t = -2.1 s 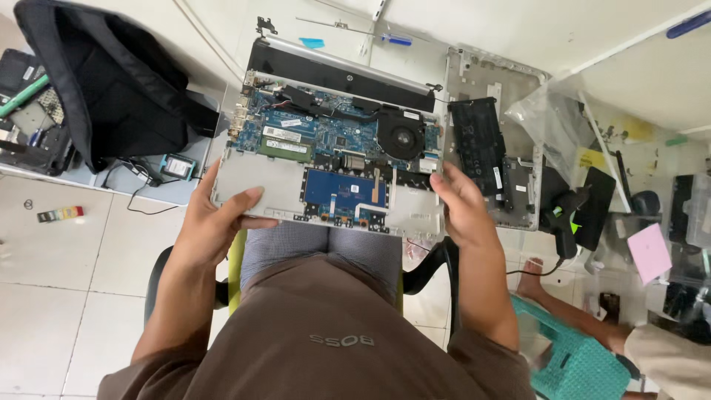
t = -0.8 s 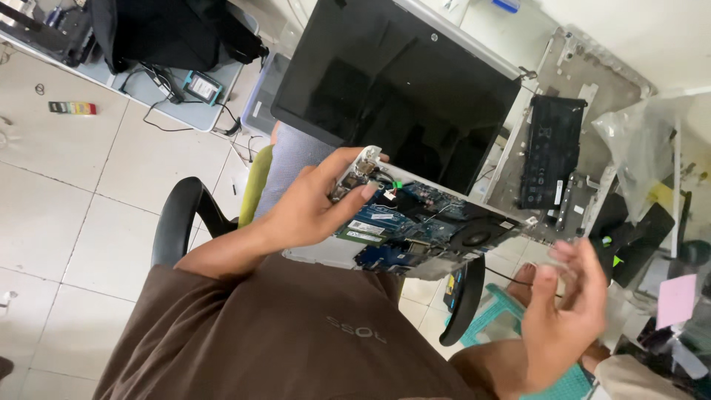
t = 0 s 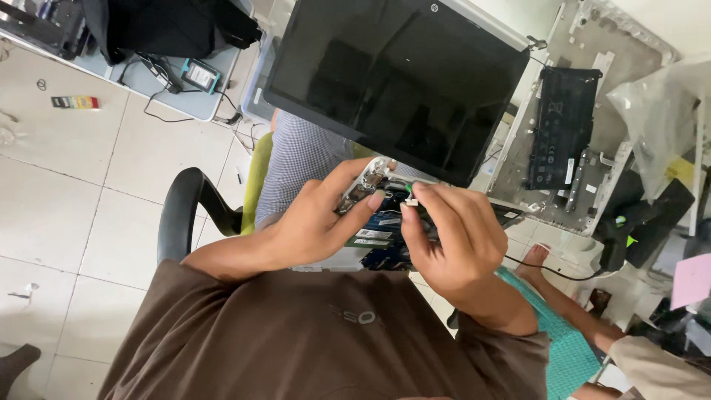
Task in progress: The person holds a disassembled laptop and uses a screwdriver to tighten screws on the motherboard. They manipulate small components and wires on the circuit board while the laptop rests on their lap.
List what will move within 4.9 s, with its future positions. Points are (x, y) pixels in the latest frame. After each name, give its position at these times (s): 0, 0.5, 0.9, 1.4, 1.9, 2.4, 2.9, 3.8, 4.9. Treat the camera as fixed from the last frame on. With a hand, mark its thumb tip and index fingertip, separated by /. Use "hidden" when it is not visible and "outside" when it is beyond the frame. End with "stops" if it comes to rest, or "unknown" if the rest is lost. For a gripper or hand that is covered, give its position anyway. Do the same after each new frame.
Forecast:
open laptop base with blue motherboard: (383, 228) (391, 233) (392, 241) (404, 235) (431, 217) (450, 216) (454, 218) (409, 272) (526, 174)
left hand: (376, 204)/(391, 169) (390, 218)/(402, 182) (394, 225)/(403, 185) (403, 228)/(412, 187) (408, 229)/(427, 185) (429, 237)/(451, 189) (426, 242)/(455, 191) (392, 225)/(402, 208) (388, 179)/(377, 152)
right hand: (406, 210)/(416, 193) (422, 216)/(417, 206) (418, 223)/(410, 210) (424, 220)/(415, 212) (443, 211)/(449, 175) (467, 217)/(474, 216) (467, 217)/(480, 218) (416, 226)/(419, 224) (427, 182)/(405, 178)

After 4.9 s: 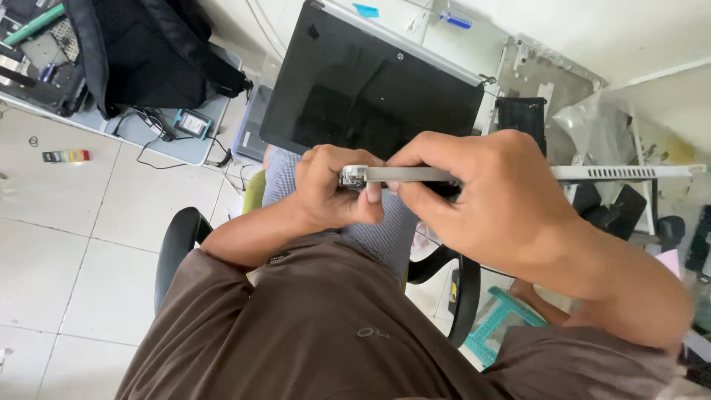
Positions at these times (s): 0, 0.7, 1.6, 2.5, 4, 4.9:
open laptop base with blue motherboard: (489, 174) (296, 99) hidden (345, 63) (423, 95) (436, 83)
black laptop screen panel: (372, 94) (372, 94) (428, 113) (564, 153) (514, 169) (514, 169)
left hand: (379, 189)/(367, 169) (88, 150)/(79, 110) unknown
right hand: (411, 187)/(393, 185) (509, 126)/(509, 107) (478, 59)/(481, 62) (655, 198)/(632, 212) (467, 168)/(498, 121) (349, 125)/(497, 51)

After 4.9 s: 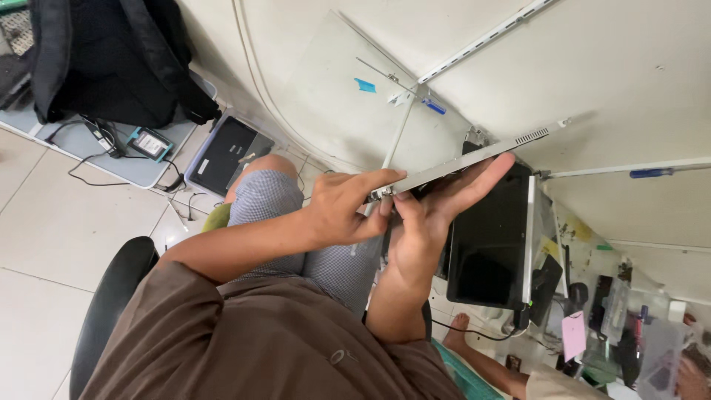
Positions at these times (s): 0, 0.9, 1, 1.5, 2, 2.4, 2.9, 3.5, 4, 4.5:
open laptop base with blue motherboard: (461, 167) (449, 160) (448, 159) (453, 157) (459, 160) (457, 160) (432, 155) (323, 175) (337, 184) (342, 179)
blue-handled screwdriver: (405, 89) (405, 89) (405, 89) (405, 89) (405, 89) (405, 89) (405, 89) (397, 80) (416, 85) (376, 150)
left hand: (391, 203)/(399, 180) (385, 197)/(395, 176) (383, 198)/(395, 177) (390, 207)/(399, 184) (395, 213)/(398, 189) (391, 207)/(397, 191) (360, 158)/(353, 154) (246, 117)/(252, 111) (292, 126)/(280, 97) (313, 142)/(298, 106)
right hand: (383, 188)/(511, 152) (394, 191)/(499, 167) (393, 192)/(499, 169) (411, 203)/(499, 160) (412, 205)/(477, 158) (408, 205)/(462, 161) (455, 201)/(524, 171) (414, 92)/(410, 77) (432, 96)/(430, 93) (396, 146)/(386, 143)

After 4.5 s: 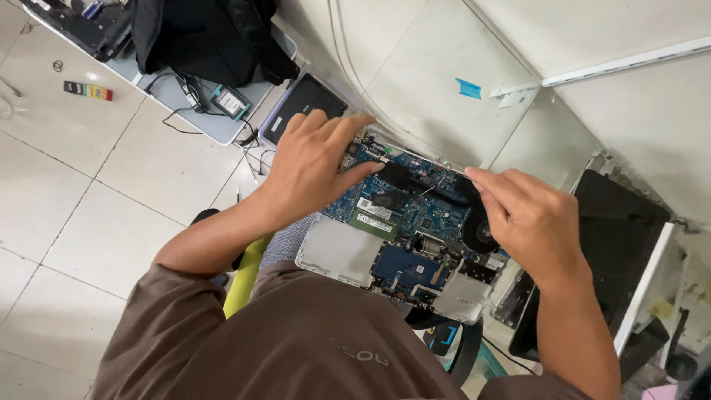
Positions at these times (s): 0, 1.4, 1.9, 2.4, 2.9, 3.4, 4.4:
blue-handled screwdriver: (455, 167) (433, 169) (425, 164) (433, 157) (450, 147) (481, 134) (481, 134)
left hand: (379, 170)/(369, 127) (366, 165)/(371, 148) stops
right hand: (482, 188)/(470, 181) (451, 186)/(448, 185) (421, 180)/(441, 184) (421, 176)/(443, 171) (448, 164)/(474, 163) (418, 163)/(424, 147) (380, 166)/(383, 150)

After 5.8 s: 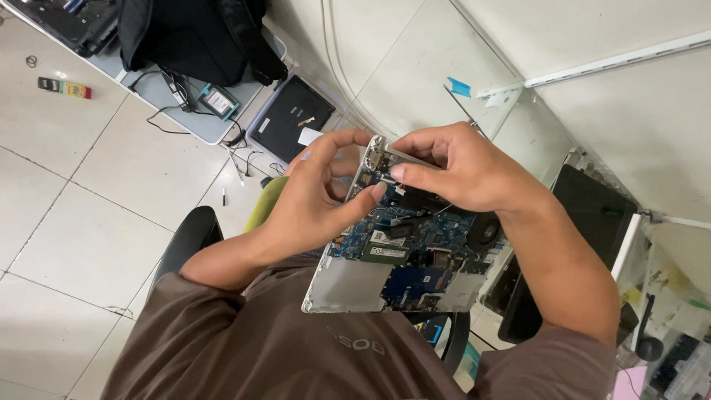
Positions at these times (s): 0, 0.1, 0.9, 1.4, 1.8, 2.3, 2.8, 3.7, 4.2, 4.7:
open laptop base with blue motherboard: (405, 236) (406, 236) (406, 235) (411, 209) (416, 201) stops
left hand: (375, 194)/(367, 142) (376, 195)/(370, 144) (379, 190)/(374, 142) (378, 150)/(369, 111) (382, 133)/(376, 94) (375, 121)/(365, 117) (404, 175)/(399, 156) (408, 114)/(411, 109) (406, 137)/(398, 130) (396, 143)/(395, 135)
right hand: (397, 173)/(382, 166) (398, 174)/(383, 166) (402, 172)/(381, 161) (425, 132)/(413, 107) (581, 236)/(588, 213) (581, 350)/(588, 338) (470, 268)/(477, 251) (431, 140)/(433, 118) (435, 138)/(436, 117) (429, 138)/(434, 120)

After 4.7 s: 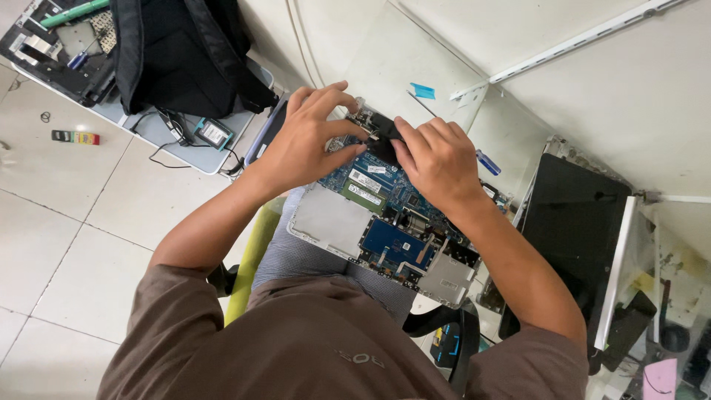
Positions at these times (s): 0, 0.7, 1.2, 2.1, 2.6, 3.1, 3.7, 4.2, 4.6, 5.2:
left hand: (364, 154)/(362, 147) (366, 149)/(362, 143) (358, 149)/(352, 142) (358, 146)/(351, 146) (357, 142)/(351, 143) (357, 145)/(352, 143) (364, 187)/(367, 160) (362, 189)/(366, 161) (363, 191)/(367, 158) (359, 195)/(357, 138)
right hand: (397, 146)/(399, 128) (397, 147)/(399, 132) (387, 146)/(396, 127) (395, 149)/(399, 141) (389, 145)/(390, 129) (390, 133)/(390, 126) (394, 147)/(384, 133) (374, 141)/(369, 136) (377, 141)/(375, 138) (371, 143)/(375, 143)

